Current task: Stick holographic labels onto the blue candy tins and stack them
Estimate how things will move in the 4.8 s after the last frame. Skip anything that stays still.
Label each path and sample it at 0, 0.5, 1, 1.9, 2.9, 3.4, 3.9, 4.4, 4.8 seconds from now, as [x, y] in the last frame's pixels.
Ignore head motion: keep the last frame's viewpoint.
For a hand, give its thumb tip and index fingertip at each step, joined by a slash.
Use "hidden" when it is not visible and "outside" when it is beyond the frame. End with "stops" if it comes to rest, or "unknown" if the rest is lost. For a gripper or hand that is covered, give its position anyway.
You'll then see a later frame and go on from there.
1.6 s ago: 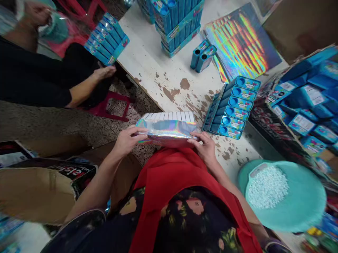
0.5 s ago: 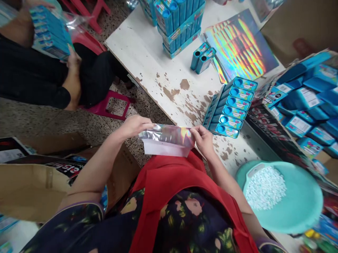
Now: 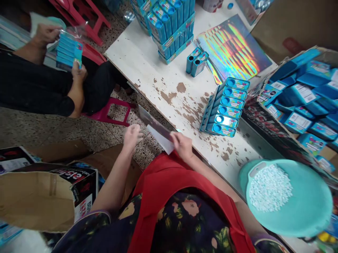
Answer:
holographic label sheet strip: [157, 130] [156, 140] [173, 140] [207, 147] [205, 142] [207, 143] [220, 145] [224, 147] [223, 144]
right hand: [170, 137]/[167, 137] [162, 141]/[162, 133] [195, 137]/[191, 141] [227, 158]/[221, 158] [214, 164]/[217, 155] [226, 165]/[224, 159] [248, 166]/[252, 163] [241, 146]/[245, 142] [244, 147]/[244, 143]

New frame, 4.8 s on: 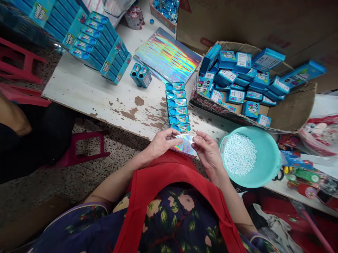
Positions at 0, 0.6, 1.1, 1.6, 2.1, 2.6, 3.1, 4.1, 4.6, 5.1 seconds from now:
small holographic label: hidden hidden [187, 140] [191, 150] [177, 133] [176, 128] [175, 129] [178, 128] stops
left hand: [183, 141]/[181, 138] [180, 138]/[179, 137] [170, 139]/[171, 135] [180, 148]/[183, 134] [171, 135]/[171, 138] [170, 127]/[167, 133] [168, 127]/[167, 134] [173, 132]/[169, 122] [182, 146]/[184, 144] [190, 138]/[187, 142]
right hand: [194, 138]/[197, 133] [194, 136]/[197, 131] [191, 140]/[195, 135] [200, 152]/[202, 143] [183, 133]/[185, 128] [182, 127]/[180, 123] [182, 126]/[181, 123] [181, 124]/[186, 121] [196, 138]/[196, 136] [193, 147]/[190, 142]

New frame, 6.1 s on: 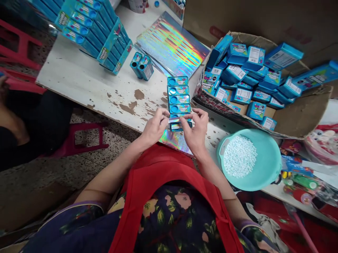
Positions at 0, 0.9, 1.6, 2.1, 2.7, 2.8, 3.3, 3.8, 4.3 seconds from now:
small holographic label: hidden hidden [195, 148] [176, 113] [178, 109] stops
small holographic label: hidden hidden hidden hidden hidden hidden hidden [184, 150] [184, 129]
left hand: [168, 120]/[169, 117] [187, 140]/[185, 141] [193, 142]/[196, 139] [169, 114]/[170, 111] [164, 121]/[163, 121] [170, 133]/[171, 133] [181, 138]/[180, 139] [181, 138]/[183, 137] [181, 131]/[182, 131]
right hand: [183, 119]/[183, 120] [190, 143]/[188, 141] [200, 148]/[201, 149] [185, 112]/[186, 114] [198, 116]/[197, 114] [190, 130]/[191, 129] [186, 146]/[184, 138] [190, 150]/[190, 150] [191, 128]/[193, 130]

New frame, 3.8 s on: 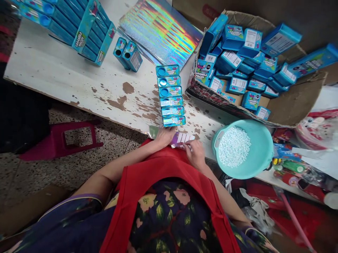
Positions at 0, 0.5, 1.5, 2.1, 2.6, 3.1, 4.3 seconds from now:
holographic label sheet strip: [172, 137] [174, 137] [171, 136] [171, 138] [164, 135] [169, 136] [167, 139]
small holographic label: [178, 145] [176, 124] [167, 92] stops
small holographic label: hidden hidden hidden hidden [180, 143] [164, 84] [169, 82]
left hand: [175, 133]/[177, 132] [173, 127]/[174, 127] [164, 131]/[166, 131] [172, 131]/[170, 134] [178, 144]/[178, 141] [155, 78]/[155, 75] [163, 130]/[163, 133]
right hand: [184, 144]/[184, 145] [184, 123]/[186, 124] [180, 130]/[181, 130] [177, 144]/[174, 141] [184, 143]/[186, 145] [170, 78]/[173, 79] [173, 144]/[170, 137]

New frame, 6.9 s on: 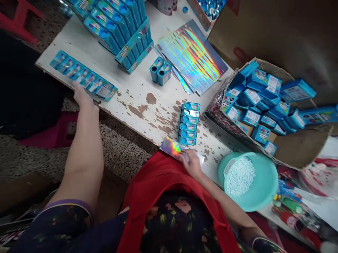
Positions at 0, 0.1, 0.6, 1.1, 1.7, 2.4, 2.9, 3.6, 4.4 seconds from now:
holographic label sheet strip: [178, 151] [180, 153] [184, 160] [187, 161] [198, 170] [198, 170] [198, 170] [190, 165] [194, 164]
small holographic label: hidden hidden hidden hidden [196, 156] [185, 141] stops
left hand: [77, 84]/[89, 90] [100, 98]/[104, 101] [181, 152]/[179, 152] [182, 148]/[180, 150] [195, 158]/[193, 160] [179, 139]/[179, 135] [191, 137]/[193, 126] [185, 156]/[183, 157] [194, 163]/[194, 161]
right hand: [179, 154]/[179, 151] [185, 153]/[187, 149] [189, 156]/[187, 153] [186, 161]/[185, 159] [201, 158]/[201, 159] [190, 139]/[194, 141] [201, 147]/[198, 147] [190, 160]/[189, 156] [200, 165]/[200, 167]

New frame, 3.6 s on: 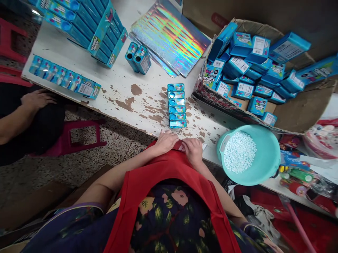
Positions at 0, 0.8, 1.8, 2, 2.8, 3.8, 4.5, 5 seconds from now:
holographic label sheet strip: [180, 145] [183, 144] [181, 141] [179, 144] [181, 142] [180, 142] [181, 144] [177, 139]
small holographic label: hidden [184, 143] [175, 116] stops
small holographic label: hidden hidden hidden hidden [174, 148] [175, 108] stops
left hand: [178, 139]/[176, 141] [183, 143]/[184, 142] [164, 121]/[164, 123] [171, 135]/[171, 133] [173, 133]/[171, 136] [168, 111]/[169, 110] [171, 131]/[170, 135] [169, 130]/[170, 127]
right hand: [183, 143]/[182, 140] [188, 143]/[189, 145] [187, 120]/[190, 121] [179, 140]/[181, 138] [179, 147]/[178, 147] [180, 106]/[185, 105] [174, 142]/[173, 134] [181, 138]/[181, 140]

